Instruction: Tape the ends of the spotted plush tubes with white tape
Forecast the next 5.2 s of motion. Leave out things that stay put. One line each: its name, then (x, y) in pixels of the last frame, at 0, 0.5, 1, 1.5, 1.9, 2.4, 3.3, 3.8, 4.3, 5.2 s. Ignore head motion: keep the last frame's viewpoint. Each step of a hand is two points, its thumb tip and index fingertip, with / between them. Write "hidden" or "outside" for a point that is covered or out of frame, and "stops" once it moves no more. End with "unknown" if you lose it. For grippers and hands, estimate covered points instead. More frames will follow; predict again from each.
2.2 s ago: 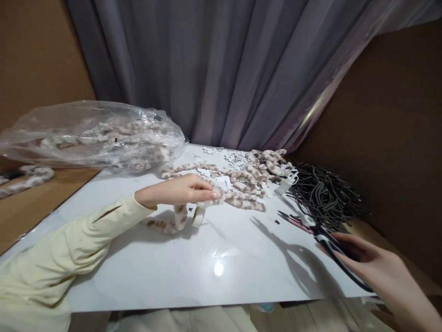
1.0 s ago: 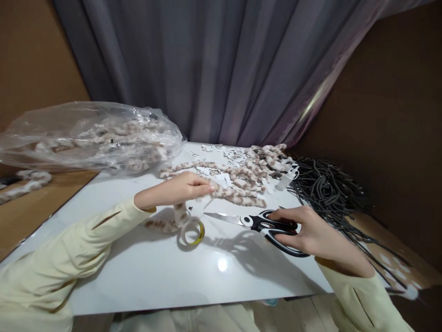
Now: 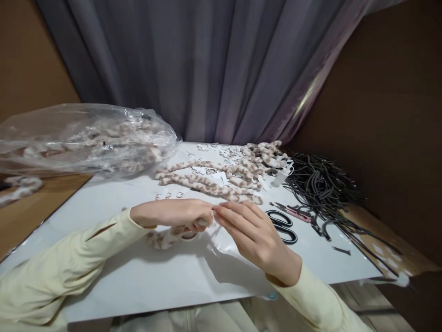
spotted plush tube: (173, 236) (179, 232) (180, 245) (222, 232) (175, 251) (218, 250) (219, 254) (217, 233) (174, 233) (135, 229)
white tape roll with yellow core: (189, 234) (189, 234) (189, 234) (189, 234) (189, 234) (189, 234) (189, 234) (189, 234) (189, 234) (179, 231)
left hand: (216, 220)/(203, 223) (218, 217)/(203, 222) (225, 220)/(212, 224) (227, 229)/(214, 243) (229, 223)/(226, 241) (222, 243)/(211, 259) (216, 249)/(211, 260) (226, 223)/(208, 233) (223, 204)/(202, 219) (134, 188)/(129, 185)
right hand: (226, 226)/(215, 219) (236, 222)/(221, 219) (237, 242)/(225, 231) (251, 247)/(230, 236) (242, 251)/(230, 242) (224, 246)/(221, 243) (228, 251)/(224, 259) (229, 225)/(230, 235) (229, 210)/(221, 206) (182, 239)/(184, 225)

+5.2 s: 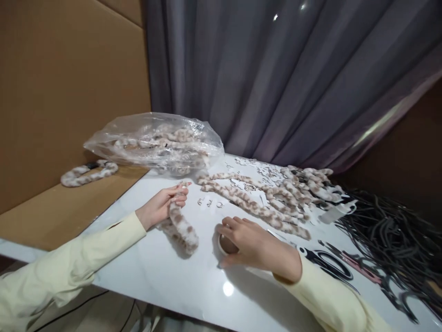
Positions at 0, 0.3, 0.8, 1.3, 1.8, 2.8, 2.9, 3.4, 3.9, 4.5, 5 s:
spotted plush tube: (182, 229) (182, 227) (181, 199) (209, 201) (206, 223) (200, 246) (202, 244) (206, 227) (205, 225) (202, 241) (214, 228)
white tape roll with yellow core: (228, 245) (232, 244) (239, 243) (246, 241) stops
left hand: (186, 189)/(184, 186) (179, 177)/(179, 183) (163, 168)/(153, 178) (173, 171)/(181, 175) (202, 195)/(217, 194) (213, 221)/(229, 219) (212, 224)/(229, 215) (211, 219)/(212, 216) (205, 212)/(206, 215) (203, 232)/(216, 231) (207, 204)/(206, 207)
right hand: (225, 254)/(225, 239) (210, 248)/(205, 222) (204, 190)/(196, 187) (247, 156)/(242, 151) (214, 212)/(214, 211) (206, 232)/(204, 233) (208, 231)/(206, 236) (215, 218)/(218, 213) (213, 221)/(214, 220) (210, 232)/(207, 221) (223, 218)/(210, 217)

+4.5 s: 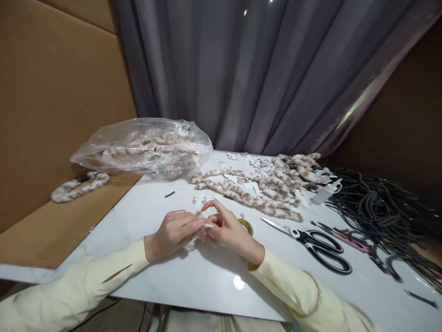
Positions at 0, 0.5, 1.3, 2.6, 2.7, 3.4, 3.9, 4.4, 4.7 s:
spotted plush tube: (198, 236) (208, 223) (202, 234) (204, 225) (205, 224) (195, 229) (188, 240) (203, 223) (203, 229)
left hand: (198, 228)/(210, 225) (199, 200)/(199, 204) (204, 212)/(201, 223) (207, 221)/(204, 228) (211, 220)/(209, 230) (207, 216)/(199, 231) (206, 226)/(194, 237) (206, 231)/(197, 230) (207, 241)/(197, 231)
right hand: (205, 227)/(201, 217) (217, 212)/(204, 213) (217, 209)/(211, 209) (208, 210)/(212, 220) (208, 209)/(214, 220) (215, 203)/(214, 204) (205, 232)/(197, 224) (211, 229)/(202, 229) (213, 232)/(203, 227)

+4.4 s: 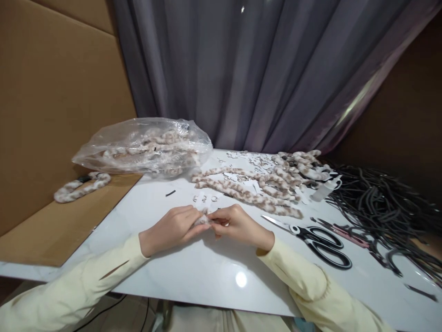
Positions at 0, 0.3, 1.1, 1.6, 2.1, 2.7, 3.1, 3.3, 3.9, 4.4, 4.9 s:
spotted plush tube: (204, 220) (203, 226) (207, 228) (208, 228) (207, 225) (216, 212) (242, 209) (235, 208) (221, 240) (218, 233) (214, 233)
white tape roll with yellow core: (242, 228) (242, 228) (242, 228) (242, 228) (242, 228) (242, 228) (242, 228) (241, 233) (232, 235) (232, 226) (255, 252)
left hand: (207, 228)/(198, 228) (207, 238)/(198, 229) (208, 234)/(206, 225) (206, 234)/(198, 237) (206, 232)/(200, 238) (211, 212)/(203, 224) (237, 212)/(234, 224) (230, 206)/(230, 218) (242, 204)/(235, 217) (237, 200)/(228, 212) (239, 205)/(226, 219)
right hand: (211, 226)/(202, 227) (214, 229)/(203, 225) (214, 232)/(207, 232) (216, 234)/(207, 232) (213, 233)/(206, 232) (265, 236)/(255, 226) (254, 214)/(244, 217) (244, 218)/(238, 218) (244, 219)/(238, 217) (303, 250)/(285, 246) (276, 221)/(266, 233)

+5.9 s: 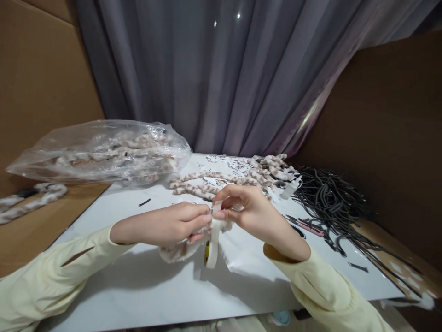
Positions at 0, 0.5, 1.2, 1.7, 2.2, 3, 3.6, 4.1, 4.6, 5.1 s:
spotted plush tube: (180, 251) (183, 255) (188, 251) (209, 224) (211, 214) (192, 241) (195, 242) (196, 241) (206, 243) (217, 233)
white tape roll with yellow core: (211, 253) (220, 253) (224, 239) (221, 238) (219, 238) (216, 244) (218, 241) (220, 238) (219, 255) (223, 254)
left hand: (215, 221)/(203, 235) (217, 220)/(200, 235) (221, 216)/(205, 233) (217, 216)/(203, 231) (215, 216)/(211, 223) (219, 218)/(203, 229) (217, 221)/(204, 230) (218, 224)/(205, 231) (223, 229)/(206, 236) (227, 230)/(225, 233)
right hand: (215, 212)/(216, 209) (216, 209)/(217, 209) (218, 207)/(223, 198) (217, 207)/(221, 216) (219, 208)/(220, 220) (225, 220)/(216, 226) (219, 225)/(218, 232) (222, 227)/(225, 235) (225, 233)/(218, 227) (227, 239)/(228, 236)

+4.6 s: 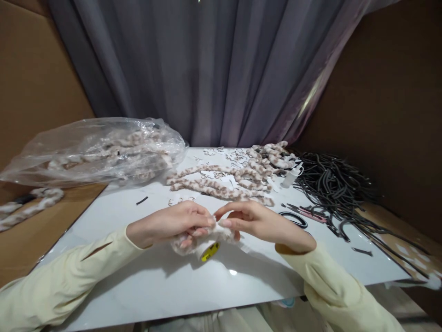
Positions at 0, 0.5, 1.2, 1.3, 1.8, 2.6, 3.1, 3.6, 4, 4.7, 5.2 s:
spotted plush tube: (200, 238) (212, 227) (220, 247) (221, 249) (222, 253) (231, 237) (239, 252) (225, 245) (209, 242) (233, 233) (223, 238)
white tape roll with yellow core: (209, 251) (215, 249) (217, 278) (214, 284) (217, 283) (231, 220) (244, 214) (248, 229) (250, 256) (228, 259) (228, 256)
left hand: (217, 223)/(200, 232) (222, 224)/(220, 227) (227, 236)/(222, 248) (227, 237)/(223, 249) (232, 240)/(227, 252) (216, 256)/(234, 247) (214, 254)/(239, 250) (216, 251)/(230, 250) (215, 238)/(216, 243) (214, 238)/(218, 244) (215, 249)/(227, 256)
right hand: (220, 227)/(213, 221) (223, 233)/(223, 229) (229, 256)/(219, 250) (234, 264)/(216, 255) (242, 270)/(213, 249) (239, 212)/(226, 208) (234, 198)/(223, 201) (240, 211)/(228, 212) (253, 249)/(234, 217) (253, 244)/(238, 217) (237, 242)/(226, 245)

